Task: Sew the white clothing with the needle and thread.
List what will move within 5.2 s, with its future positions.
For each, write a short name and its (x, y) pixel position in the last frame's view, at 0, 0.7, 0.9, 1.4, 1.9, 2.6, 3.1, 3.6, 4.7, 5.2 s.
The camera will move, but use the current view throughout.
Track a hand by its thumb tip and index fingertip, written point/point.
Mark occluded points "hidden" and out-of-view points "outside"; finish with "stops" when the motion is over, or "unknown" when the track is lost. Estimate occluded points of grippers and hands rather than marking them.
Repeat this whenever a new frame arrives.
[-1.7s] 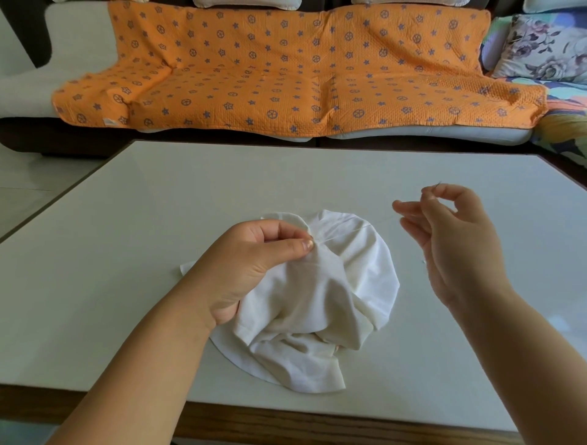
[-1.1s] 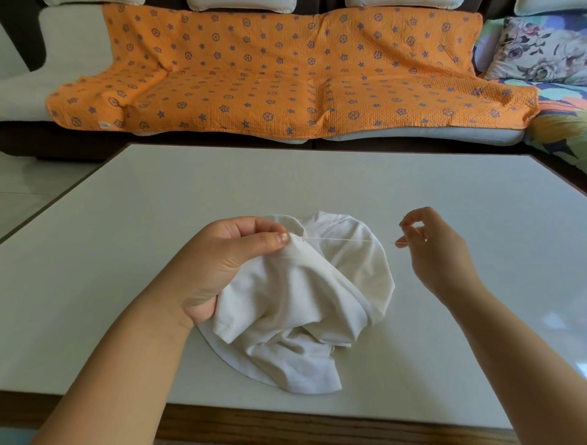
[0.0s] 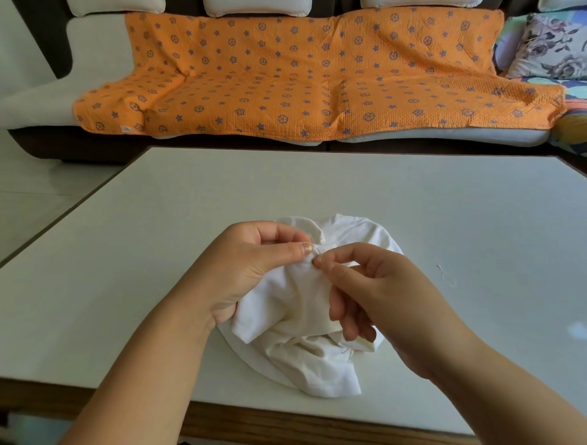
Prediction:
white garment: (301, 307) (303, 308) (304, 308) (305, 310) (309, 310) (321, 309) (323, 307) (322, 308) stops
sewing needle with white thread: (316, 254) (314, 259) (316, 260) (331, 248) (334, 255) (424, 193) (411, 218) (398, 228) (353, 261) (352, 269)
left hand: (310, 252)/(312, 248) (310, 255)/(310, 253) (316, 256)/(318, 254) (325, 255)/(333, 245) (340, 266)/(350, 263) (335, 278)/(346, 274) (326, 280)/(337, 282) (329, 279)/(339, 277) (338, 262)/(343, 261) (335, 267)/(341, 269)
right hand: (323, 259)/(318, 270) (321, 261)/(317, 274) (324, 259)/(319, 273) (331, 255)/(330, 260) (340, 249)/(334, 260) (421, 201)/(419, 198) (417, 221)/(411, 222) (393, 232)/(388, 236) (362, 262)/(347, 265) (362, 273)/(349, 279)

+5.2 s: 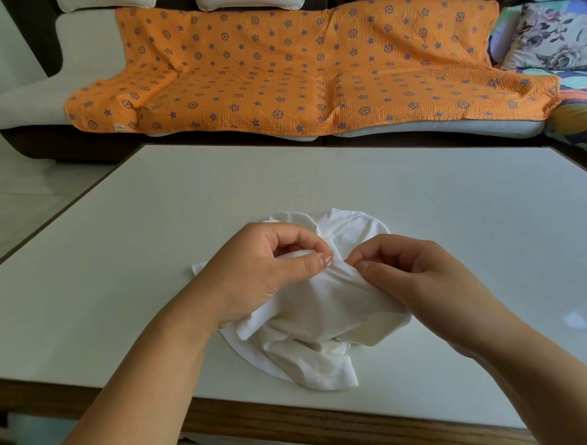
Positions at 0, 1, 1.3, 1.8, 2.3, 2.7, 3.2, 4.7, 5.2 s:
sewing needle with white thread: (346, 262) (340, 261) (341, 256) (347, 262) (390, 213) (425, 207) (469, 191) (320, 268) (320, 269)
left hand: (329, 261)/(335, 262) (335, 267)/(340, 263) (341, 263)/(344, 262) (345, 268)/(346, 266) (332, 257)/(334, 256) (326, 258)/(332, 254) (315, 254)/(319, 251) (314, 261)/(317, 258) (319, 266)/(322, 263)
right hand: (356, 266)/(343, 272) (350, 270)/(344, 275) (352, 266)/(344, 263) (348, 256)/(337, 250) (392, 211)/(384, 223) (425, 209)/(424, 209) (466, 202)/(454, 194) (324, 273)/(321, 287) (325, 275)/(321, 288)

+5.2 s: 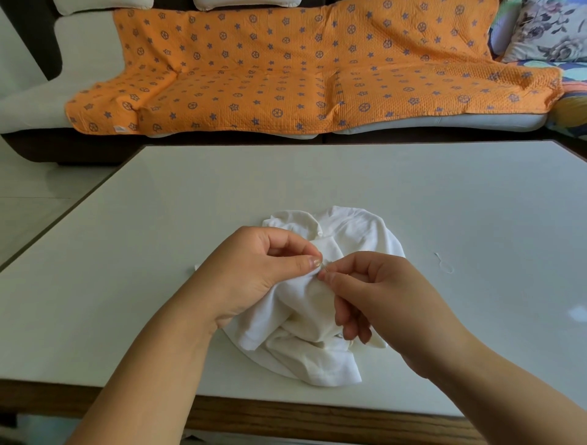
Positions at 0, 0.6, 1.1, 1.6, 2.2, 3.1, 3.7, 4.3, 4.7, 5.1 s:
white garment: (305, 299) (310, 304) (315, 302) (317, 303) (320, 296) (314, 302) stops
sewing needle with white thread: (322, 267) (337, 254) (383, 210) (411, 190) (435, 197) (359, 224) (356, 233) (340, 265) (339, 268) (335, 269)
left hand: (320, 264)/(324, 261) (332, 263)/(347, 258) (338, 264)/(347, 265) (335, 279)/(343, 279) (319, 272)/(327, 275) (332, 276)/(335, 279) (332, 270)/(337, 273) (323, 267)/(330, 268) (321, 267)/(328, 270) (328, 272)/(335, 271)
right hand: (326, 272)/(323, 285) (339, 251)/(345, 253) (380, 216)/(373, 227) (418, 188)/(411, 193) (441, 198)/(431, 200) (361, 231)/(358, 239) (356, 241)/(356, 249) (350, 268)/(333, 271) (347, 270)/(332, 273) (343, 273)/(332, 275)

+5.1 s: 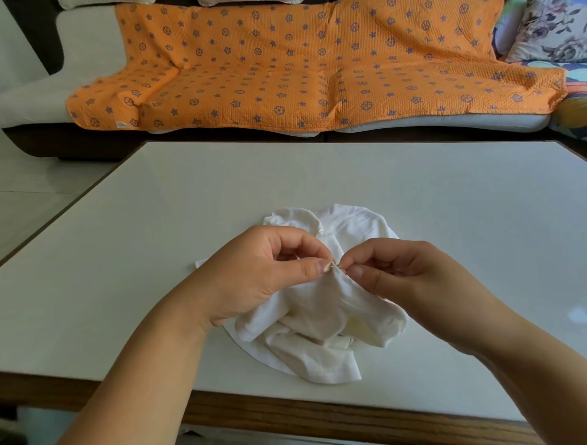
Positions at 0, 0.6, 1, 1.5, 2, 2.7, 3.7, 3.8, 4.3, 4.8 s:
sewing needle with white thread: (336, 266) (334, 260) (340, 269) (410, 210) (446, 197) (415, 222) (366, 225) (369, 223) (363, 232) (346, 264)
left hand: (329, 269)/(336, 268) (334, 273)/(341, 269) (335, 276)/(341, 274) (320, 258)/(326, 261) (322, 263)/(317, 252) (308, 252)/(315, 250) (331, 265)/(335, 268) (332, 266)/(334, 266) (328, 258)/(332, 258) (325, 257)/(327, 253)
right hand: (345, 271)/(333, 272) (348, 273)/(336, 259) (344, 271)/(332, 272) (414, 209)/(407, 208) (451, 203)/(445, 198) (419, 223)/(410, 221) (368, 236)/(364, 233) (370, 232)/(367, 232) (364, 241)/(361, 246) (356, 269)/(346, 272)

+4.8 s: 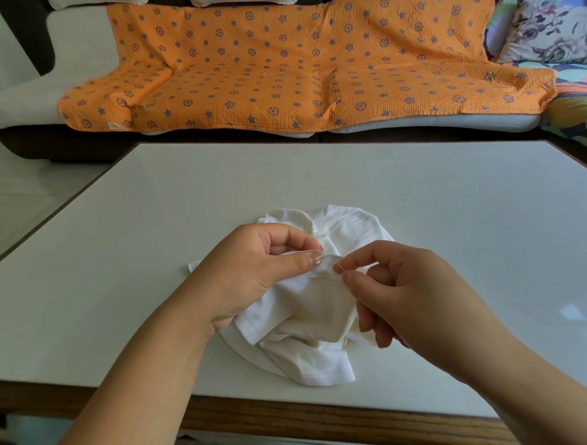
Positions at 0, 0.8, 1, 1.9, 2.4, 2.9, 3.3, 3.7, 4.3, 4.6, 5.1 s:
sewing needle with white thread: (338, 265) (338, 266) (339, 265) (351, 242) (393, 219) (430, 190) (429, 199) (346, 241) (335, 264) (337, 269) (334, 263)
left hand: (318, 259)/(320, 254) (320, 259)/(324, 256) (333, 271)/(339, 268) (343, 262)/(359, 261) (342, 265)/(355, 259) (343, 272)/(355, 271) (332, 270)/(342, 271) (325, 262)/(340, 263) (321, 257)/(328, 258) (320, 258)/(329, 259) (329, 261)/(335, 260)
right hand: (348, 271)/(338, 273) (347, 272)/(335, 273) (345, 267)/(338, 274) (348, 248)/(342, 254) (396, 214)/(393, 216) (433, 195)/(426, 200) (431, 207)/(423, 212) (352, 246)/(339, 251) (354, 272)/(341, 281) (348, 274)/(338, 283) (342, 277)/(331, 282)

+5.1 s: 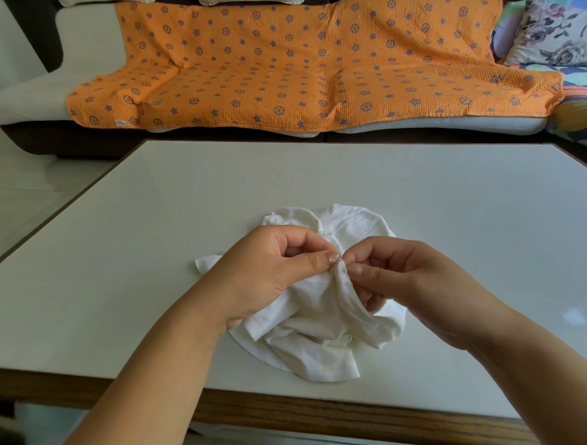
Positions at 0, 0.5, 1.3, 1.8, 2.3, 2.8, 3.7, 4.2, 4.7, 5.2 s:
white garment: (312, 295) (312, 295) (313, 296) (315, 296) (318, 295) (319, 296) (315, 293) (314, 296) (317, 294) (325, 297)
sewing needle with white thread: (342, 260) (344, 260) (348, 261) (401, 208) (433, 189) (400, 206) (356, 231) (364, 230) (378, 209) (395, 213)
left hand: (337, 258)/(342, 257) (338, 264)/(343, 260) (340, 271)/(344, 270) (337, 268)/(341, 268) (333, 271)/(336, 267) (330, 275)/(336, 273) (335, 268)/(342, 253) (336, 267)/(342, 248) (334, 261)/(340, 258) (339, 281)/(340, 274)
right hand: (349, 274)/(338, 279) (352, 270)/(342, 274) (353, 249)/(353, 256) (398, 207)/(394, 215) (422, 192)/(426, 192) (407, 214)/(399, 215) (359, 232)/(357, 238) (358, 243)/(360, 252) (375, 225)/(378, 226) (395, 230)/(395, 232)

